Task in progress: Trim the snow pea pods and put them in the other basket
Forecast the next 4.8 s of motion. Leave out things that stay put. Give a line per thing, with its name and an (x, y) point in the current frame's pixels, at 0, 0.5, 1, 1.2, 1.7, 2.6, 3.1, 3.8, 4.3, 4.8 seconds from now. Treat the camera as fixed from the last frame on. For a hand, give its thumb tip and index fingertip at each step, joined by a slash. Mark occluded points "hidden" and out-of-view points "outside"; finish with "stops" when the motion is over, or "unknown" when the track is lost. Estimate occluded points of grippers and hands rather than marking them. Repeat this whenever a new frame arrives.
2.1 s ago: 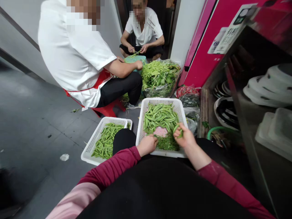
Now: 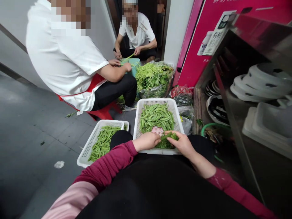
handful of green snow pea pods: (172, 137) (171, 139) (178, 134) (170, 136) (168, 139) (167, 142) (178, 133) (167, 134) (168, 136) (167, 141)
left hand: (160, 142)/(161, 140) (158, 140)/(157, 145) (153, 127)/(153, 128) (156, 128)/(155, 129) (160, 134)/(158, 136) (162, 136)/(160, 139) (161, 139)/(164, 140) (149, 144)/(154, 139) (155, 140)/(155, 140) (158, 144)/(157, 149)
right hand: (170, 137)/(168, 132) (170, 130)/(170, 132) (171, 133)/(170, 133) (166, 136)/(165, 133) (163, 139)/(161, 138) (166, 140)/(161, 138) (170, 131)/(171, 131) (162, 129)/(163, 130) (159, 131)/(162, 132) (161, 138)/(160, 137)

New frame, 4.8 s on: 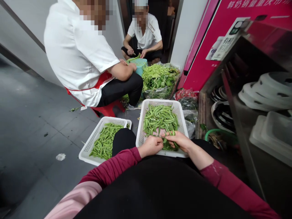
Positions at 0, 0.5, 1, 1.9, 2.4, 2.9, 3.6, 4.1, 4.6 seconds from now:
handful of green snow pea pods: (171, 142) (174, 142) (169, 138) (170, 134) (172, 138) (177, 138) (163, 132) (164, 133) (169, 133)
left hand: (161, 144)/(160, 148) (157, 138)/(160, 133) (162, 136)/(163, 140) (162, 132)/(162, 136) (159, 141)/(158, 144) (164, 143)/(161, 146) (153, 145)/(156, 140) (157, 132)/(157, 134) (161, 137)/(160, 134)
right hand: (165, 138)/(163, 137) (170, 145)/(165, 143) (164, 139)/(166, 142) (166, 133)/(165, 132) (168, 136)/(168, 136) (174, 135)/(172, 131) (158, 129)/(160, 127) (160, 127)/(162, 128) (163, 133)/(163, 132)

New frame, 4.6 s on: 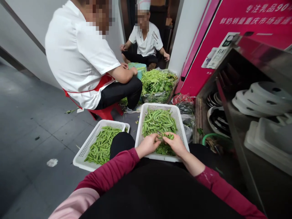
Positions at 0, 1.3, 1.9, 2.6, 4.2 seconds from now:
handful of green snow pea pods: (169, 137) (165, 148) (162, 137) (170, 144) (158, 139)
left hand: (160, 141)/(160, 138) (158, 149)/(159, 148) (153, 148)/(153, 146) (164, 146)/(162, 148) (152, 148)/(150, 150)
right hand: (163, 137)/(162, 136) (163, 151)/(163, 150) (159, 136)/(160, 134) (167, 138)/(165, 136) (152, 137)/(154, 137)

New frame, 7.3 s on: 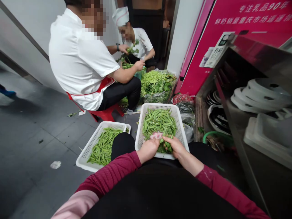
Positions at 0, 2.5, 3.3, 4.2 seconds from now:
left hand: (157, 145)/(158, 144) (152, 156)/(152, 157) (152, 160)/(152, 158) (155, 141)/(156, 140)
right hand: (162, 137)/(164, 137) (116, 127)/(117, 127) (157, 133)/(156, 132) (163, 134)/(164, 138)

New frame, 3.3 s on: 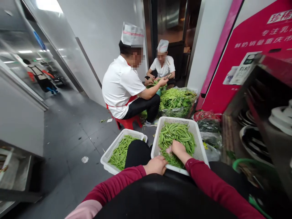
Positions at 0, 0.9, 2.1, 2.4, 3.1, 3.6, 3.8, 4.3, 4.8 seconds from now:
small bunch of green snow pea pods: (173, 148) (177, 150) (182, 161) (179, 166) (168, 141) (178, 154) (179, 159) (186, 162) (176, 149)
left hand: (166, 169)/(167, 167) (171, 151)/(172, 151) (175, 154)/(175, 153) (176, 168)/(174, 169) (170, 158)/(168, 161) (174, 155)/(173, 158) (175, 159)/(173, 161) (174, 153)/(177, 150) (173, 146)/(174, 153)
right hand: (174, 145)/(173, 145) (179, 145)/(181, 150) (180, 157)/(182, 163) (180, 169)/(181, 170) (165, 140)/(166, 139) (175, 150)/(178, 154) (177, 155)/(181, 157) (186, 161)/(188, 164) (177, 146)/(177, 150)

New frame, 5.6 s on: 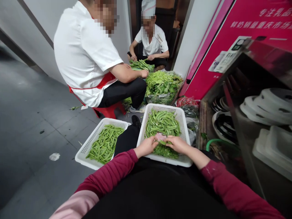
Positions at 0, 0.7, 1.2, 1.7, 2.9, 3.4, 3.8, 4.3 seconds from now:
small bunch of green snow pea pods: (165, 143) (170, 148) (170, 151) (179, 145) (170, 158) (173, 142) (169, 145) (171, 147)
left hand: (158, 143)/(159, 143) (166, 145)/(163, 149) (163, 150)/(163, 153) (165, 151)/(166, 145) (156, 143)/(154, 142) (160, 143)/(158, 143) (164, 141)/(164, 144) (162, 143)/(163, 145)
right hand: (166, 144)/(163, 142) (170, 147)/(166, 145) (168, 149)/(164, 148) (176, 142)/(172, 138) (167, 160)/(165, 160) (169, 144)/(169, 140) (168, 144)/(165, 142) (171, 145)/(167, 144)

